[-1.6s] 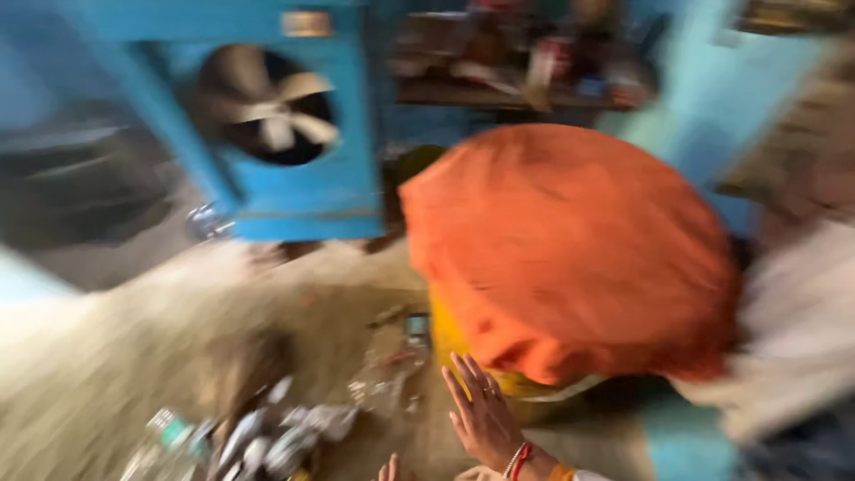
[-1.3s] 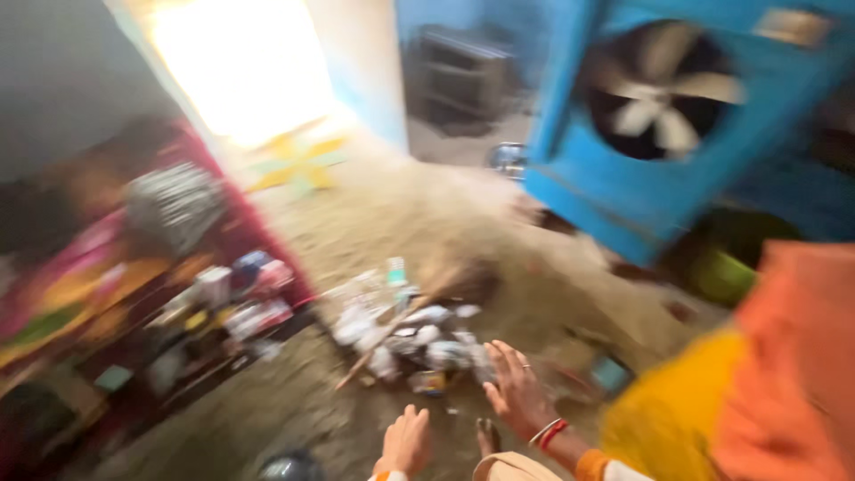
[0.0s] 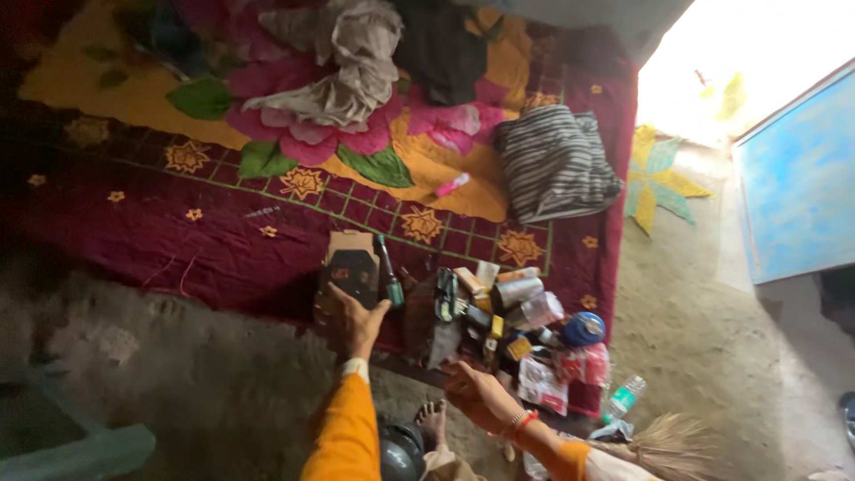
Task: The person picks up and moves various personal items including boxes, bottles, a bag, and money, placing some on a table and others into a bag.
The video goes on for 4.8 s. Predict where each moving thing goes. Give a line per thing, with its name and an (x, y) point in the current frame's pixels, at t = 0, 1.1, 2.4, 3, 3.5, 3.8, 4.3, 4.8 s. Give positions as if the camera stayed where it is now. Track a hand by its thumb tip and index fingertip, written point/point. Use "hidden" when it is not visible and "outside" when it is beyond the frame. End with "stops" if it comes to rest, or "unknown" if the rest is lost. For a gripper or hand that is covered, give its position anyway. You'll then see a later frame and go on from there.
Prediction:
black box with open flap: (354, 277) (496, 286) (367, 287) (389, 334) outside outside hidden hidden
tan cardboard box: (325, 297) (325, 297) (329, 310) (330, 340) (688, 412) outside hidden outside
left hand: (389, 303)/(327, 283) (527, 345)/(488, 241) (309, 312)/(315, 298) (343, 346)/(343, 343) (721, 478)/(725, 472) outside unknown
right hand: (450, 398)/(444, 370) (505, 351)/(493, 299) (379, 287)/(367, 296) (404, 342)/(391, 334) outside outside unknown

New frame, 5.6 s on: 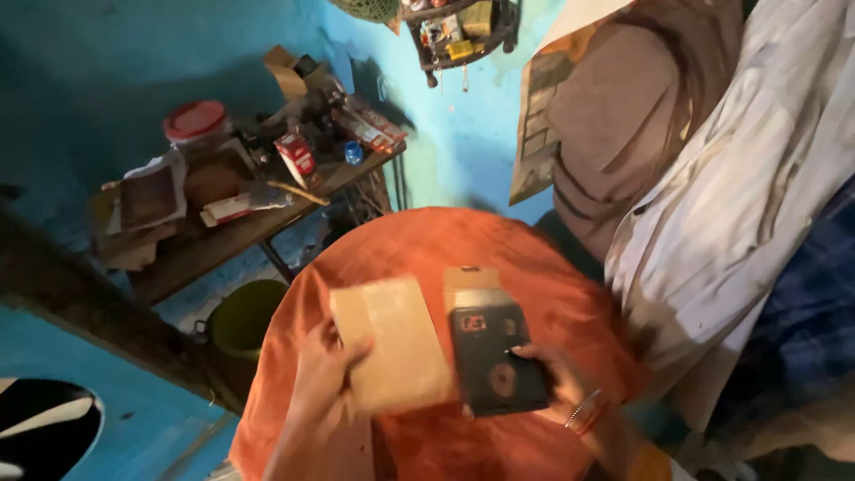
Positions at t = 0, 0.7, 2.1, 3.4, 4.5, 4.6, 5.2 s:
black box with open flap: (497, 358) (500, 367) (471, 365) (423, 217) (422, 203) (422, 203) hidden
tan cardboard box: (391, 343) (426, 234) (425, 258) (425, 258) (425, 258) (425, 258) hidden
flat orange box: (343, 448) (343, 448) (425, 224) (426, 222) (426, 222) (426, 222) hidden
left hand: (365, 339)/(346, 316) (401, 249)/(375, 260) (417, 222)/(398, 222) (402, 222)/(379, 218) (352, 333)/(317, 344) (330, 386)/(297, 401) outside
right hand: (521, 352)/(499, 351) (507, 353)/(508, 346) (440, 227)/(441, 216) (457, 215)/(464, 178) (390, 319)/(407, 256) (358, 383)/(361, 313) outside

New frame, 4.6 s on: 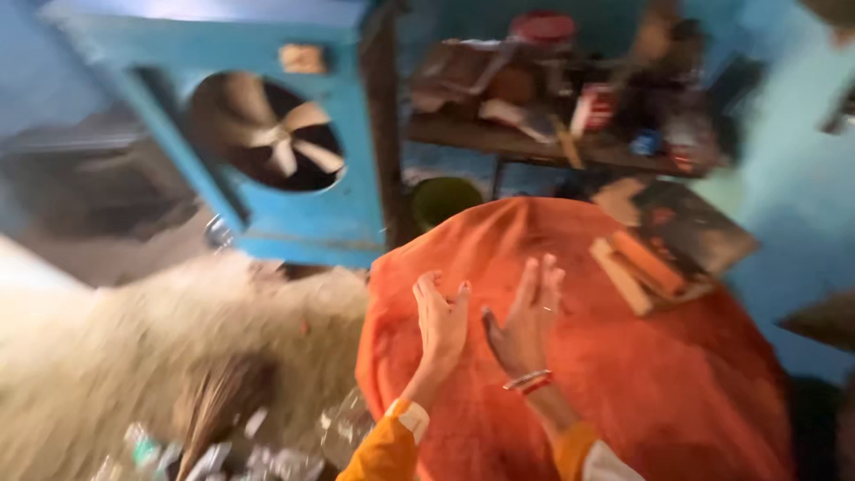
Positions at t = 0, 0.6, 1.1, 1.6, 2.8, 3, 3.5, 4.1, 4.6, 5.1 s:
left hand: (466, 285)/(438, 272) outside outside outside outside outside outside outside outside outside
right hand: (485, 304)/(539, 259) outside/(65, 411) outside outside outside outside outside outside outside outside

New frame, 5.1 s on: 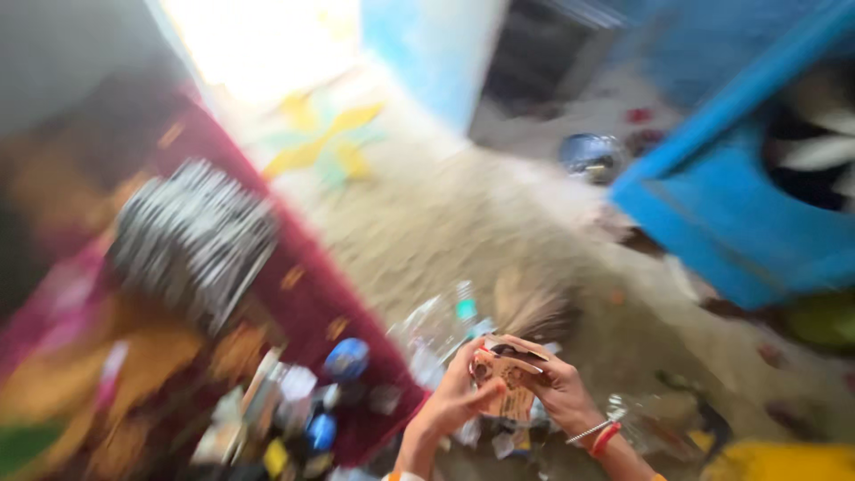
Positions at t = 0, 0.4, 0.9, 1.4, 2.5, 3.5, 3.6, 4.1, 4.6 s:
red and white packets: (502, 383) outside outside outside outside hidden hidden hidden hidden
white sachet with portrait: (505, 345) outside outside outside outside hidden hidden hidden hidden
left hand: (503, 384)/(493, 346) outside outside outside outside outside outside outside outside
right hand: (522, 379)/(507, 358) outside outside outside outside outside outside outside (376, 472)/(365, 447)

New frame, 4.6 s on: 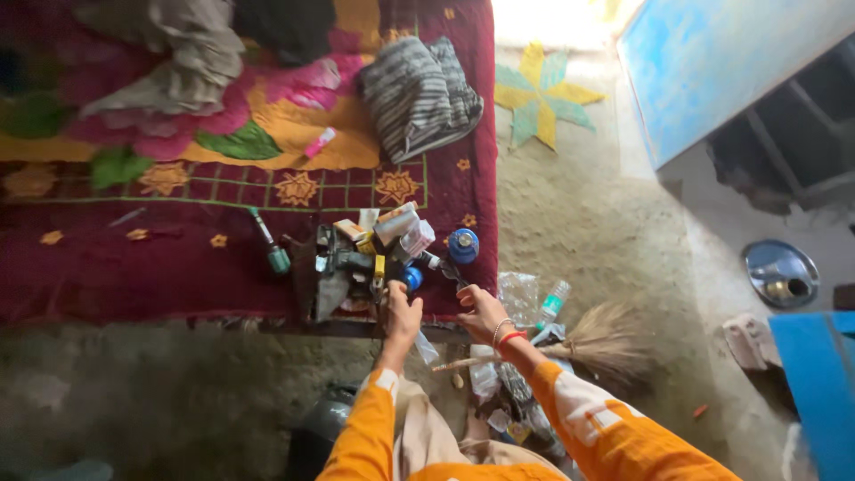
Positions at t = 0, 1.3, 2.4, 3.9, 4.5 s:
steel bottle: (395, 223) (389, 221) (447, 263) outside outside
wrapped white cloth with pink stripes: (417, 238) (330, 225) (445, 228) outside outside
left hand: (419, 297)/(405, 287) (361, 239)/(354, 235) (440, 248)/(442, 234) outside outside
right hand: (459, 314)/(462, 294) (401, 236)/(384, 209) (425, 277)/(459, 245) outside outside

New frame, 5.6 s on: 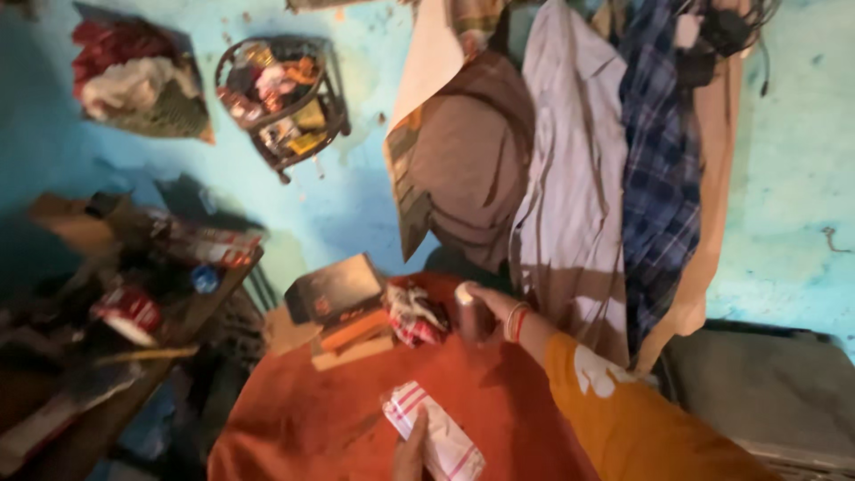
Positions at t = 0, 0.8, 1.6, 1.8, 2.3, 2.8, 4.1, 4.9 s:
wrapped white cloth with pink stripes: (434, 432) (446, 242) (424, 170) (425, 167) (424, 175) (428, 179) (480, 99) hidden
brown backpack: (470, 160) (470, 160) (485, 143) (483, 143) (488, 141) (495, 136) (477, 147) (482, 160)
left hand: (426, 408)/(436, 405) (430, 239)/(450, 236) (420, 168)/(427, 169) (423, 166)/(432, 167) (429, 178)/(423, 173) (432, 180)/(428, 176) (463, 105)/(474, 87) (503, 131)/(507, 126)
right hand: (470, 287)/(468, 299) (499, 118)/(492, 104) (405, 137)/(405, 135) (407, 153)/(407, 151) (409, 171)/(411, 167) (405, 131)/(411, 127) (478, 177)/(475, 133) (530, 164)/(522, 137)

